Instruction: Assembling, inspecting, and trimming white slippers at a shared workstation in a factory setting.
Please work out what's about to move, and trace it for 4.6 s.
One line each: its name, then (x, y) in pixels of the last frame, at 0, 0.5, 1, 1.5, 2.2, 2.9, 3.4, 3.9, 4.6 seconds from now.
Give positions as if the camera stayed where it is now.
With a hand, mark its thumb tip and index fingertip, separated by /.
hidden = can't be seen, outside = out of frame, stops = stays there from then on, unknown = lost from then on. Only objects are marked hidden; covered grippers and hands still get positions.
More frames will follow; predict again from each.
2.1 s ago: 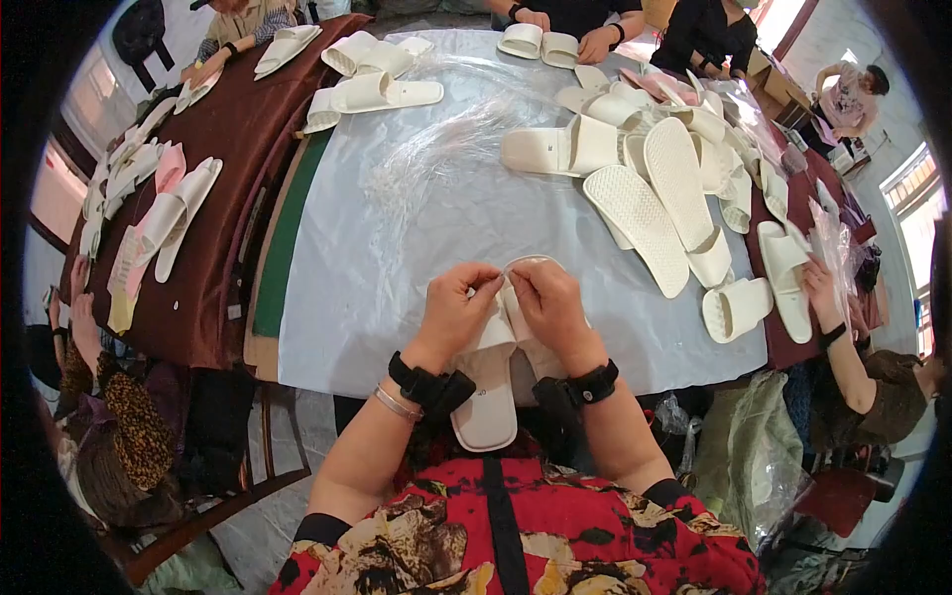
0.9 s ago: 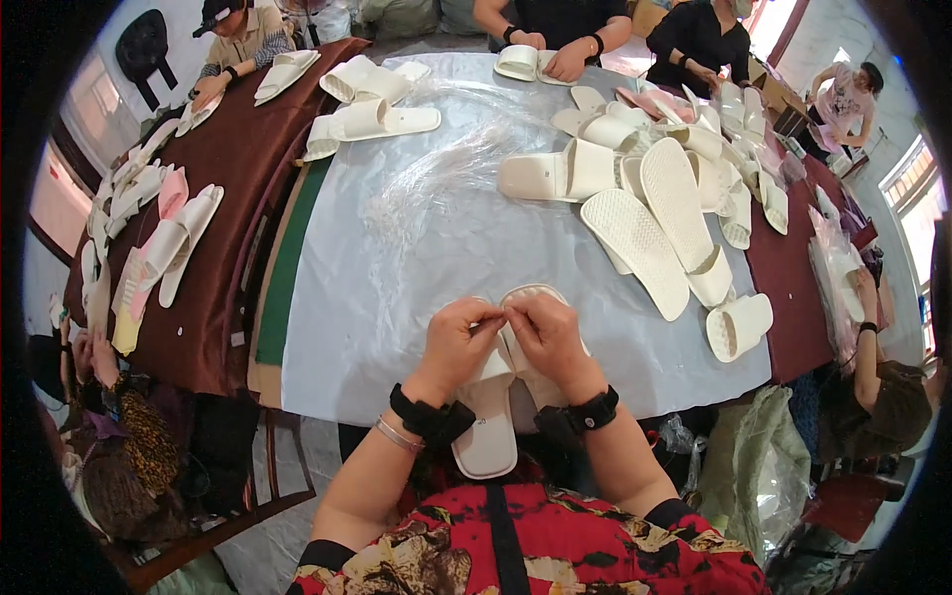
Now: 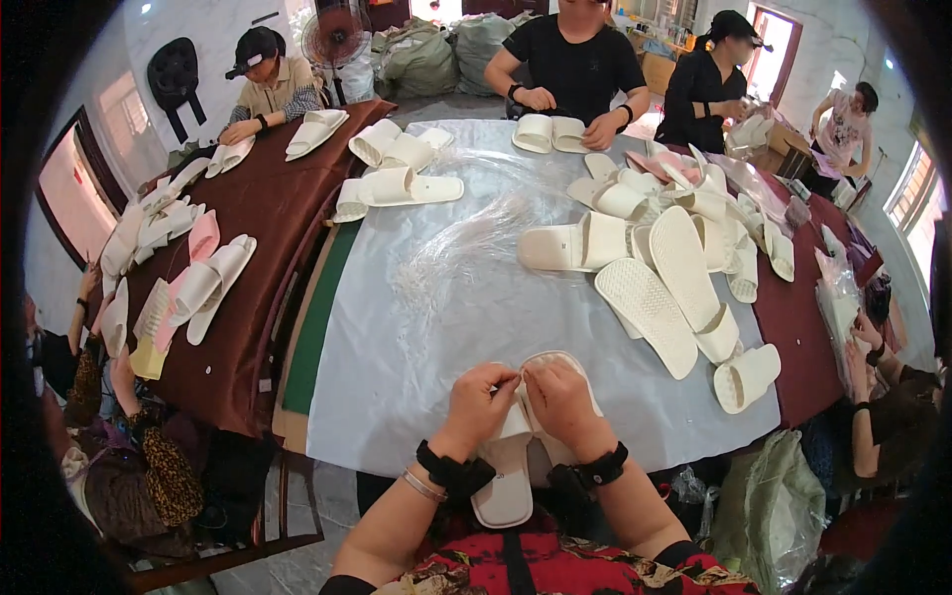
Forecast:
white slipper: (501, 458) (501, 456) (502, 462) (503, 457) (757, 226) hidden hidden hidden hidden
white slipper: (559, 416) (560, 414) (556, 422) (562, 428) (793, 172) hidden hidden hidden hidden
white slipper: (220, 287) (220, 287) (220, 287) (220, 287) (220, 287) (220, 287) (233, 267) (473, 253) (733, 338)
white slipper: (195, 289) (195, 289) (195, 289) (195, 289) (195, 289) (195, 289) (203, 290) (400, 337) (523, 422)
left hand: (515, 381)/(515, 376) (511, 379)/(512, 371) (510, 385)/(511, 377) (507, 376)/(509, 368) (475, 387)/(473, 383) (303, 309)/(293, 296) (199, 312)/(200, 309) (366, 400)/(375, 374) (465, 369)/(468, 358)
right hand: (530, 378)/(530, 372) (532, 382)/(532, 379) (530, 389)/(533, 387) (526, 383)/(527, 380) (815, 243)/(817, 234) (514, 465)/(505, 430) (508, 461)/(502, 426) (501, 416)/(512, 364) (701, 371)/(703, 352)

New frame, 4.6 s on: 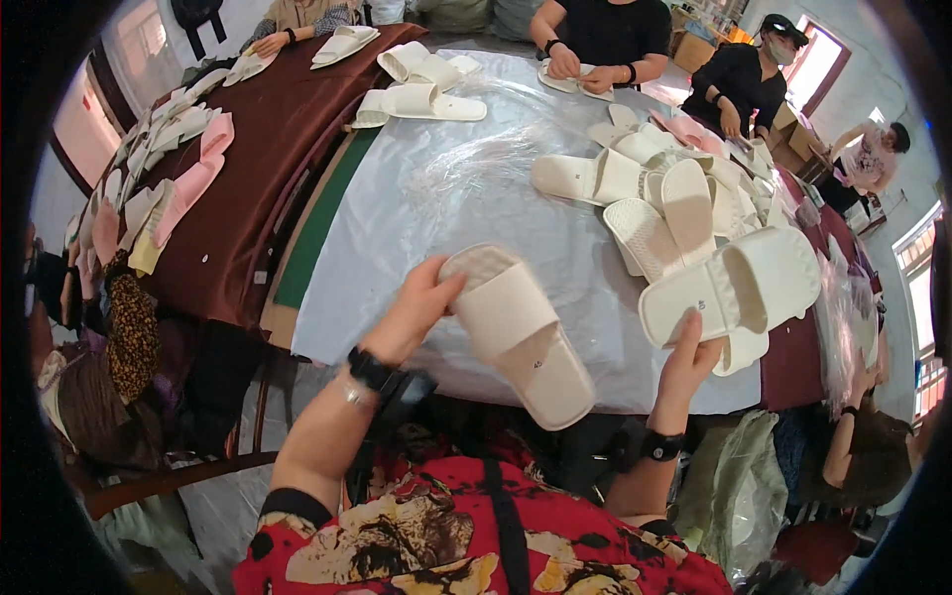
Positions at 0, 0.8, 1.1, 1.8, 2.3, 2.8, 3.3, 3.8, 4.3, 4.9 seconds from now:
white slipper: (732, 290) (475, 308) (464, 306) stops
white slipper: (518, 333) (538, 304) (534, 307) (534, 318) stops
thin clear plastic tie: hidden hidden hidden hidden (541, 367) (608, 301) (573, 331) (552, 405) hidden hidden
left hand: (467, 273)/(470, 265) (372, 272)/(362, 269) (366, 273)/(365, 281) (480, 433)/(475, 427) (324, 488)/(329, 494) (328, 449)/(332, 455) (316, 423)/(318, 430) (303, 387)/(300, 394) (470, 343)/(460, 339) (411, 393)/(400, 394)
right hand: (698, 314)/(701, 299) (499, 359)/(509, 326) (495, 374)/(498, 350) (482, 388)/(472, 361) (530, 326)/(530, 319) (556, 230)/(550, 224) (529, 249)/(526, 244) (549, 312)/(550, 304) (517, 317)/(526, 319) (583, 344)/(587, 329)

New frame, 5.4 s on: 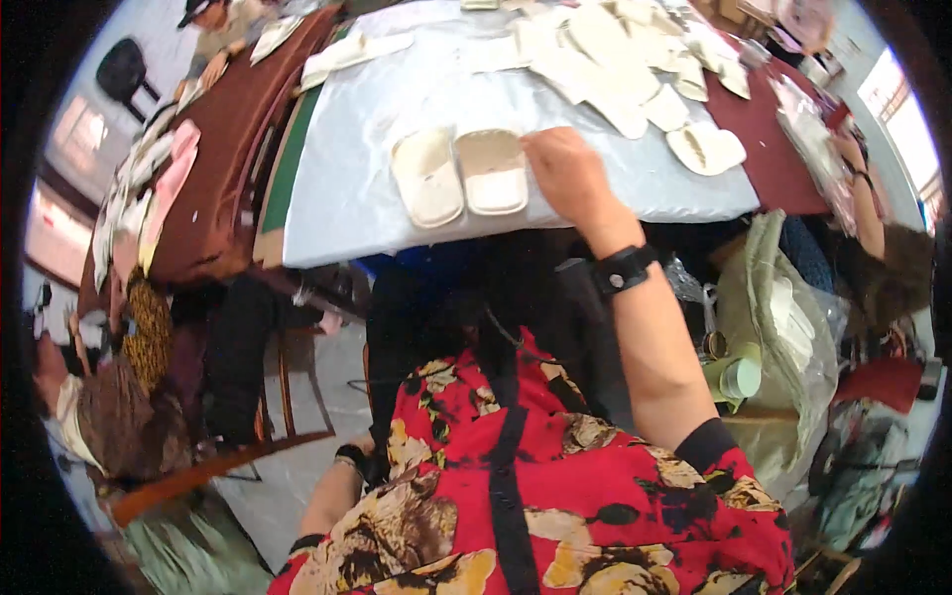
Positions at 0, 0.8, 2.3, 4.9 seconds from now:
left hand: (354, 406)/(350, 415) (383, 479)/(385, 489) (377, 315)/(372, 304) (367, 126)/(360, 128)
right hand: (534, 150)/(530, 151) (552, 164)/(549, 162) (559, 164)/(551, 168) (552, 192)/(556, 201)

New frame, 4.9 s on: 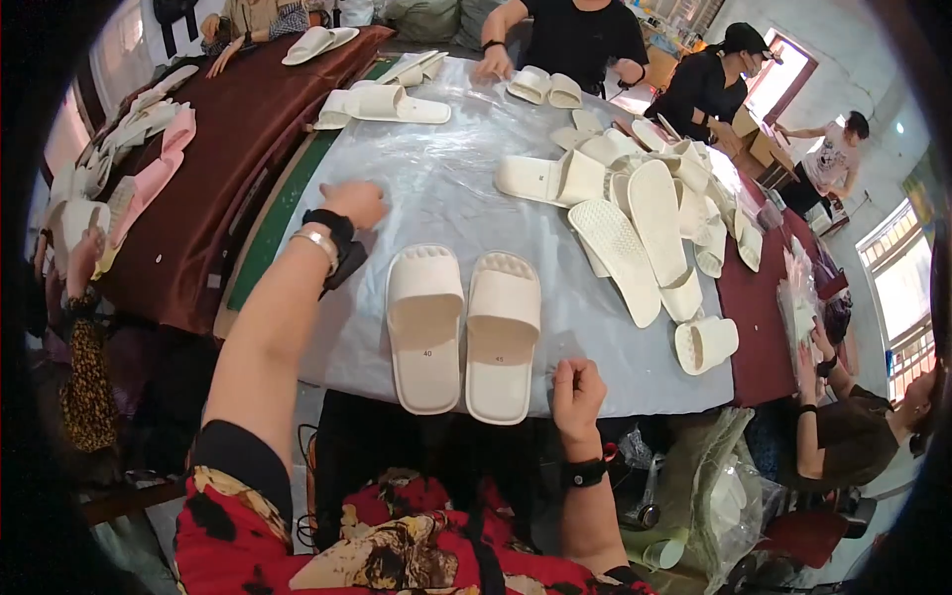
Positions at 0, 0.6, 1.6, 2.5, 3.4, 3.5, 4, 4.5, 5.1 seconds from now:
white slipper: (425, 327) (435, 340) (437, 352) (439, 341) (439, 352) (466, 377) stops
white slipper: (503, 336) (503, 336) (503, 336) (503, 336) (503, 336) (503, 336) (503, 336) (529, 342) (531, 348)
thin clear plastic tie: hidden hidden hidden hidden hidden hidden (523, 343) (543, 333) (551, 341)
left hand: (389, 212)/(379, 207) (444, 256)/(438, 258) (440, 259)/(433, 266) (415, 254)/(402, 254) (435, 241)/(432, 247) (454, 249)/(451, 253) (510, 262)/(503, 266) (504, 281)/(498, 280) (520, 294)/(514, 294)
right hand: (562, 365)/(562, 372) (544, 412)/(550, 412) (521, 430)/(530, 437) (474, 350)/(479, 348) (458, 365)/(461, 358) (474, 358)/(480, 348) (529, 346)/(530, 347) (549, 344)/(550, 347) (552, 342)/(553, 340)

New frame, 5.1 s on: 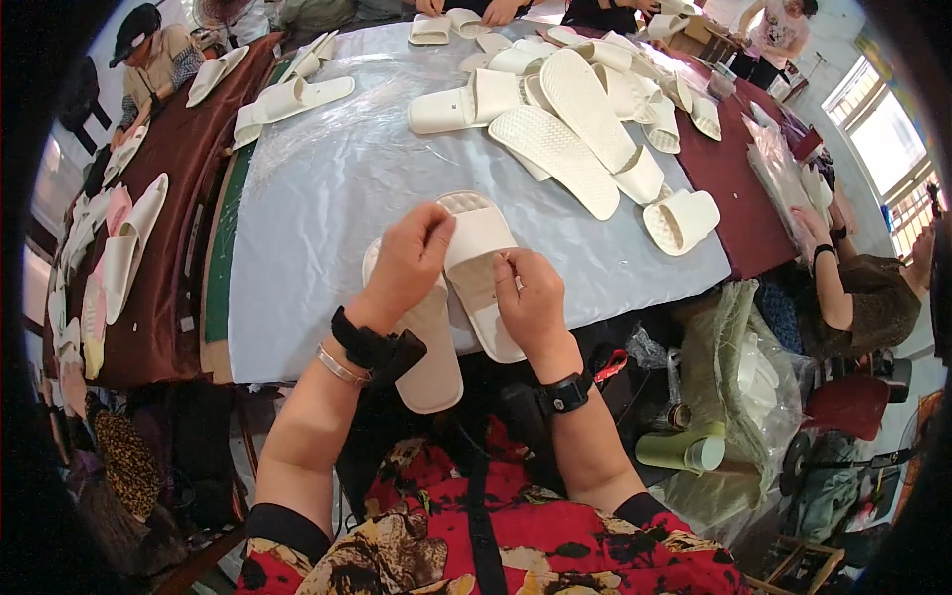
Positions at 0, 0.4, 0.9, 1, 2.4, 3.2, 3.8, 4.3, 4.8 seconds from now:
left hand: (449, 223)/(445, 226) (481, 270)/(483, 255) (477, 263)/(470, 262) (475, 265)/(468, 262) (451, 250)/(448, 249) (462, 257)/(458, 256) (478, 263)/(476, 263) (477, 256)/(475, 255) (472, 258)/(471, 254)
right hand: (500, 261)/(501, 259) (496, 256)/(498, 255) (536, 238)/(536, 237) (541, 239)/(541, 239) (570, 432)/(580, 431) (674, 353)/(676, 355) (492, 124)/(498, 127) (508, 156)/(518, 160) (478, 245)/(480, 240)

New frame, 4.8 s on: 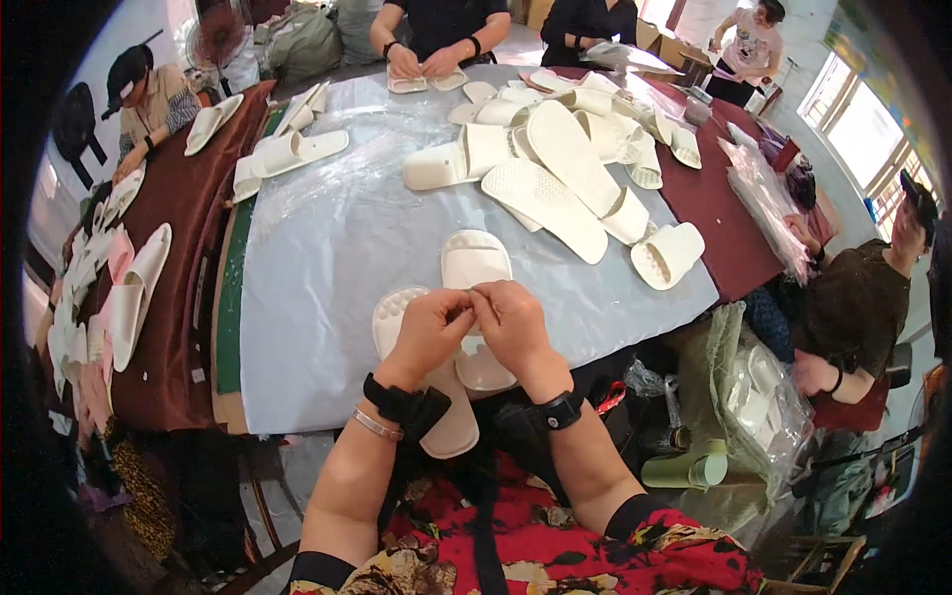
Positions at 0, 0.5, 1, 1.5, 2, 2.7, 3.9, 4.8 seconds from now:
white slipper: (478, 297) (483, 303) (479, 326) (499, 324) stops
left hand: (473, 309)/(472, 305) (458, 249)/(458, 263) (456, 255)/(445, 266) (459, 279)/(458, 298) (459, 283)/(456, 304) (451, 281)/(454, 302) (418, 299)/(431, 314) (397, 291)/(415, 297)
right hand: (478, 298)/(480, 292) (493, 327)/(496, 331) (490, 330)/(498, 334) (495, 326)/(493, 321) (490, 325)/(486, 318) (488, 327)/(481, 317) (490, 306)/(488, 299) (440, 317)/(443, 319)

